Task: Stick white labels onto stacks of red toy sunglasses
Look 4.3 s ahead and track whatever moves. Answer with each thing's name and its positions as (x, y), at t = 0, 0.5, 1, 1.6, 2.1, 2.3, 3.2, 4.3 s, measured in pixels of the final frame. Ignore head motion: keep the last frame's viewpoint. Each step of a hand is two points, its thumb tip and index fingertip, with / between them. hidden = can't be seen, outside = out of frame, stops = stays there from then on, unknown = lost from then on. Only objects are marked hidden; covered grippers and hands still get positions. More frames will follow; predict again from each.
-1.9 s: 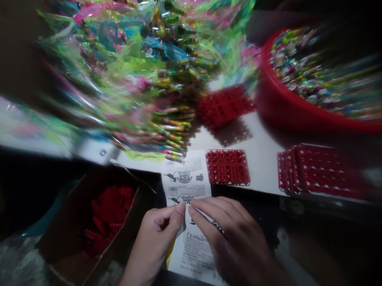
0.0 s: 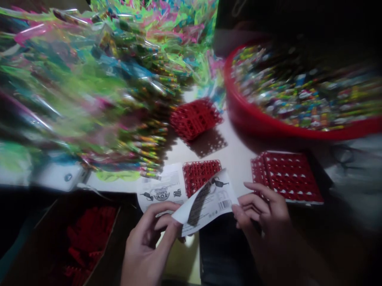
white Toy Candy label: (206, 204) (203, 211) (204, 209) (210, 202) (204, 179) (204, 178) (203, 177) (201, 177)
left hand: (179, 213)/(177, 211) (180, 207)/(181, 214) (174, 197)/(177, 223) (176, 194)/(184, 200) (182, 171)/(181, 178) (183, 167)/(181, 177) (182, 166)/(182, 173) (183, 164)/(182, 170)
right hand: (236, 200)/(243, 183) (229, 193)/(238, 194) (235, 192)/(234, 197) (244, 201)/(230, 190) (225, 174)/(220, 168) (225, 173)/(220, 168) (224, 174)/(221, 167) (223, 176)/(220, 168)

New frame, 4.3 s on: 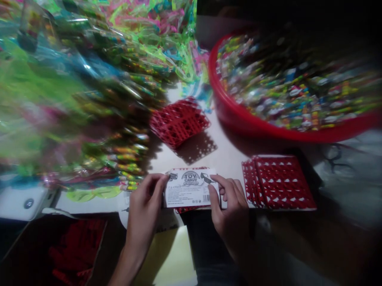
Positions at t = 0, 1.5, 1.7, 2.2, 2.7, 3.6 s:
white Toy Candy label: (190, 188) (196, 221) (192, 229) (174, 233) (174, 275) (190, 263)
red plastic grid piece: (190, 168) (193, 201) (187, 209) (160, 203) (141, 248) (191, 230)
left hand: (169, 176)/(169, 182) (153, 242)/(158, 247) (148, 255)/(156, 256) unknown
right hand: (213, 185)/(210, 177) (218, 197)/(227, 171) (210, 200)/(215, 177) (197, 217)/(208, 175) (199, 248)/(220, 190) (212, 236)/(201, 225)

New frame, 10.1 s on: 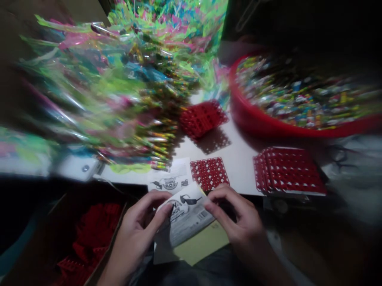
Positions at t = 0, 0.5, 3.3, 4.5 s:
white Toy Candy label: (185, 216) (177, 239) (206, 215) (209, 203)
label strip with yellow backing: (188, 234) (170, 198) (163, 184) (163, 184)
left hand: (170, 200)/(170, 201) (184, 218)/(186, 223) (199, 198)/(203, 187) (188, 200)/(193, 211)
right hand: (206, 199)/(208, 206) (195, 225)/(174, 208) (218, 201)/(204, 182) (231, 188)/(235, 186)

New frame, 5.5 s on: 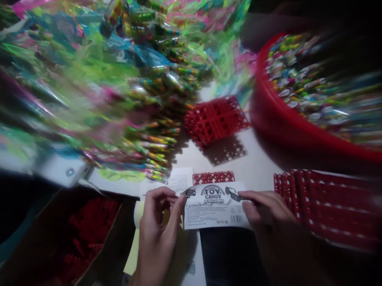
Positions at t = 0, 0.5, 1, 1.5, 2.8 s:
white Toy Candy label: (214, 207) (215, 192) stops
red plastic grid piece: (213, 178) (213, 178) (213, 178) (213, 178) (223, 210)
left hand: (180, 197)/(172, 195) (189, 184)/(185, 185) (190, 184)/(187, 186) (190, 181)/(187, 185) (194, 187)/(194, 186)
right hand: (247, 199)/(237, 196) (242, 186)/(237, 182) (240, 186)/(236, 182) (242, 185)/(237, 180) (239, 185)/(236, 174)

